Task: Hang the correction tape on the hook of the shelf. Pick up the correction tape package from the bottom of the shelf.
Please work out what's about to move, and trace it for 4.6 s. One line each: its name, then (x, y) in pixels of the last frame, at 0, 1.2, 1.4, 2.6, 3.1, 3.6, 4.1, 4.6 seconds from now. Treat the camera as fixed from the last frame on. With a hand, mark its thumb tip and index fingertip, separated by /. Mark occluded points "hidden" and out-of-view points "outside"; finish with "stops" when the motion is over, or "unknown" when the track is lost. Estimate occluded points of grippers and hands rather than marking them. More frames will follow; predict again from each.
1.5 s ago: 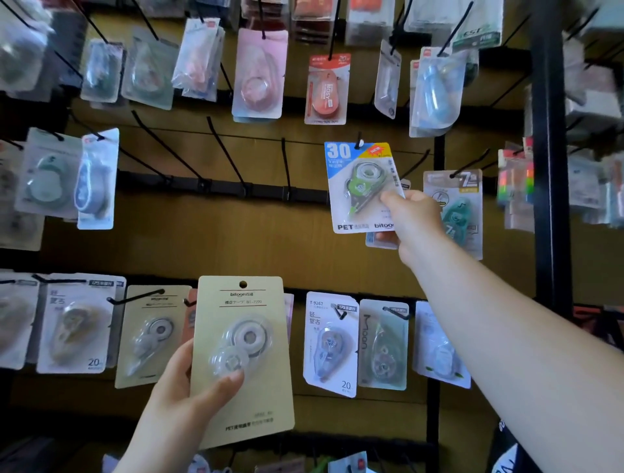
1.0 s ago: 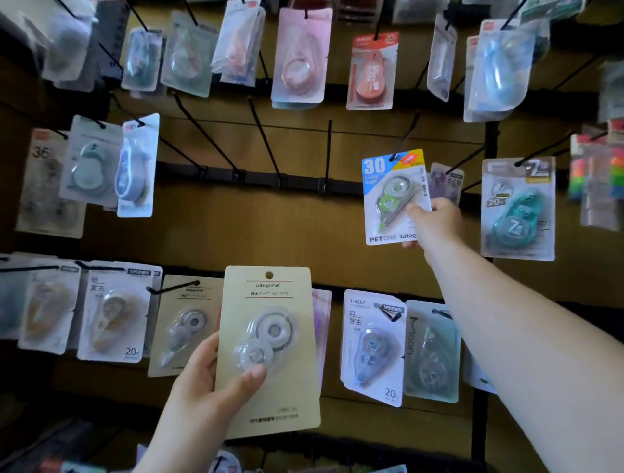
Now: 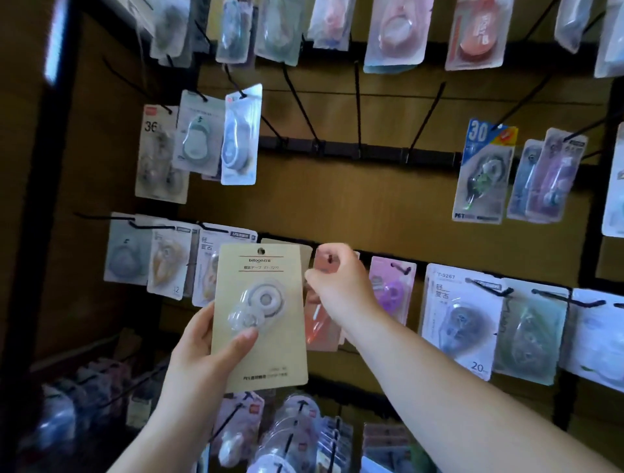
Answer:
pale yellow correction tape pack: (259, 317) (254, 311) (258, 308) (286, 289) stops
left hand: (265, 331)/(246, 301) (238, 318)/(239, 317) (249, 331)/(237, 305) outside outside outside outside outside
right hand: (303, 265)/(308, 242) (289, 280)/(281, 294) (289, 277)/(283, 292) outside outside outside outside outside

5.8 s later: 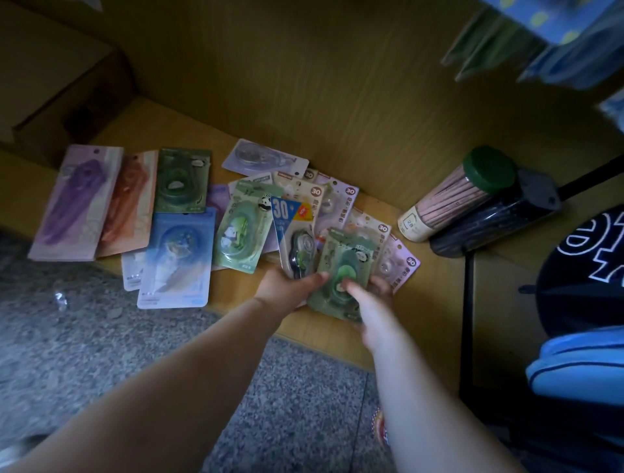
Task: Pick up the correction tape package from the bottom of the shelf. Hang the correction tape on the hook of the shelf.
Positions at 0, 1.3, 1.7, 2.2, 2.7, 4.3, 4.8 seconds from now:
blue and white '30' correction tape pack: (295, 244) (282, 239) hidden hidden hidden hidden hidden
dark green panda correction tape pack: (343, 274) (363, 272) hidden hidden hidden hidden hidden
beige cat correction tape pack: (367, 231) (329, 245) hidden hidden hidden hidden hidden
left hand: (325, 273)/(315, 267) (295, 270)/(290, 267) unknown
right hand: (337, 282)/(355, 278) (368, 260)/(363, 252) unknown

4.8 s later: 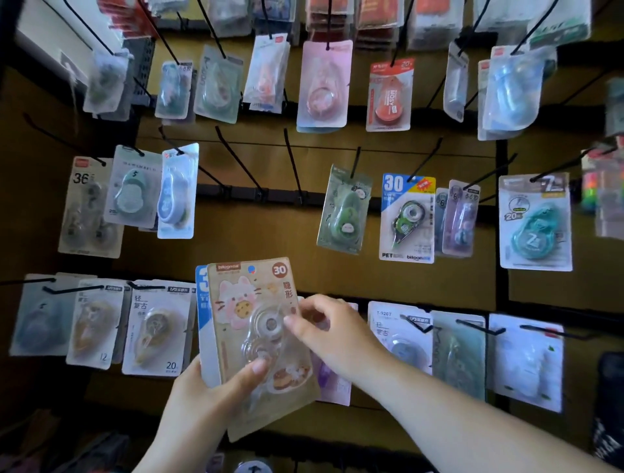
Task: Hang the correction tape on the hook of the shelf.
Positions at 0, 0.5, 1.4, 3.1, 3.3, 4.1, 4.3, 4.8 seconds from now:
blue and white '30' correction tape pack: hidden (228, 342) (178, 342) hidden (287, 308) (437, 186) (434, 193) (429, 191)
beige cat correction tape pack: (263, 343) (289, 342) (284, 176) (292, 201) stops
right hand: (280, 310)/(280, 307) (308, 298)/(308, 291) (306, 151)/(314, 150) (249, 256)/(255, 256) (319, 264)/(325, 268) (482, 151)/(466, 144) (474, 162)/(461, 154) (467, 164)/(454, 157)

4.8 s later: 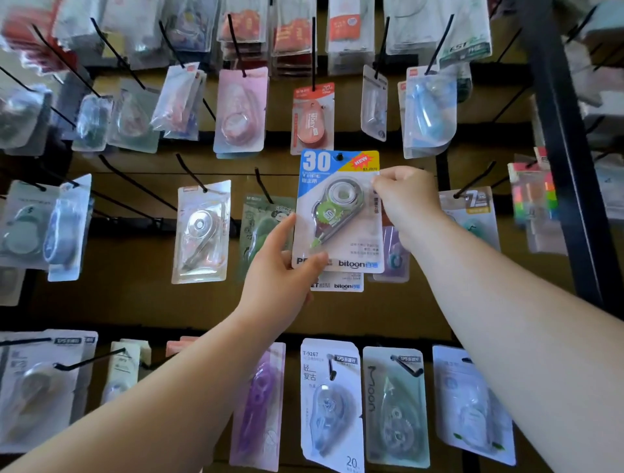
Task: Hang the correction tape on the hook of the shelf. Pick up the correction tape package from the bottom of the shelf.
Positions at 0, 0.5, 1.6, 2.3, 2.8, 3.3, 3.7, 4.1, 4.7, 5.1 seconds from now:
blue and white '30' correction tape pack: (338, 212) (337, 236) stops
left hand: (323, 247)/(298, 207) (327, 268)/(304, 235) unknown
right hand: (376, 180)/(365, 174) (368, 204)/(363, 200) outside outside unknown

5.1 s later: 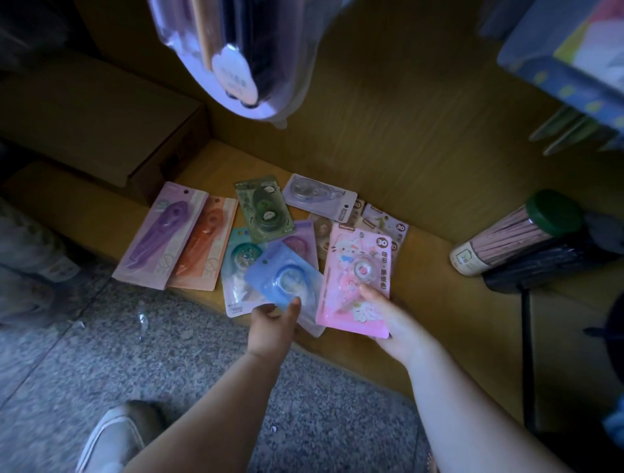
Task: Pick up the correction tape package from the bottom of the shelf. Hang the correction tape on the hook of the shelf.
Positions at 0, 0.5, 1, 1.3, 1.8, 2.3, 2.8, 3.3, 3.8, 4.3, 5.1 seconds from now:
pink cat correction tape pack: (356, 281) (353, 283) (436, 370) hidden hidden hidden hidden hidden hidden hidden hidden
blue gradient correction tape pack: (288, 286) (291, 271) (284, 343) hidden hidden hidden hidden hidden hidden hidden hidden
left hand: (299, 294)/(282, 308) (294, 280)/(300, 285) (293, 337)/(317, 316) unknown
right hand: (350, 286)/(346, 280) (345, 288)/(344, 275) (408, 373)/(413, 361) unknown

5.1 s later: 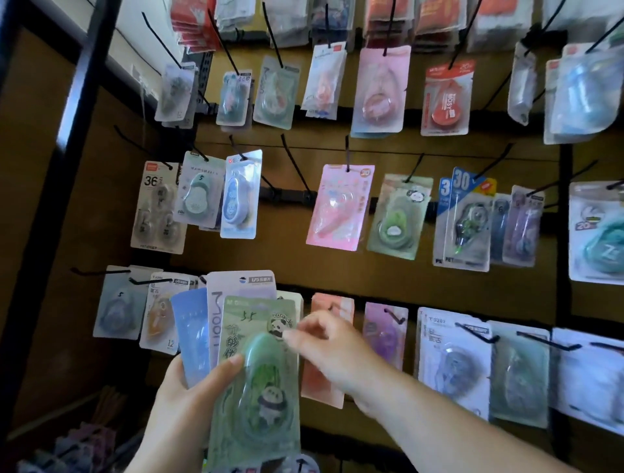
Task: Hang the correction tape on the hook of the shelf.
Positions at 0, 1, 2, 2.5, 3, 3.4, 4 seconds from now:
light green panda correction tape pack: (255, 382) (438, 259) (431, 199) (410, 214) (402, 215) stops
lavender Moon correction tape pack: (226, 302) (388, 336) (344, 337) (342, 343) (387, 346) (540, 395) outside
blue gradient correction tape pack: (192, 335) (319, 330) (289, 332) (289, 335) (326, 337) (453, 375) outside
left hand: (248, 371)/(239, 338) (383, 357)/(343, 331) (330, 353)/(307, 334) (330, 342)/(303, 340) (375, 359)/(346, 334) (539, 436)/(469, 367) outside/(513, 463)
right hand: (280, 323)/(289, 326) (470, 236)/(457, 229) (455, 172)/(449, 170) (433, 194)/(429, 192) (436, 221)/(436, 231) (511, 368)/(536, 372) outside

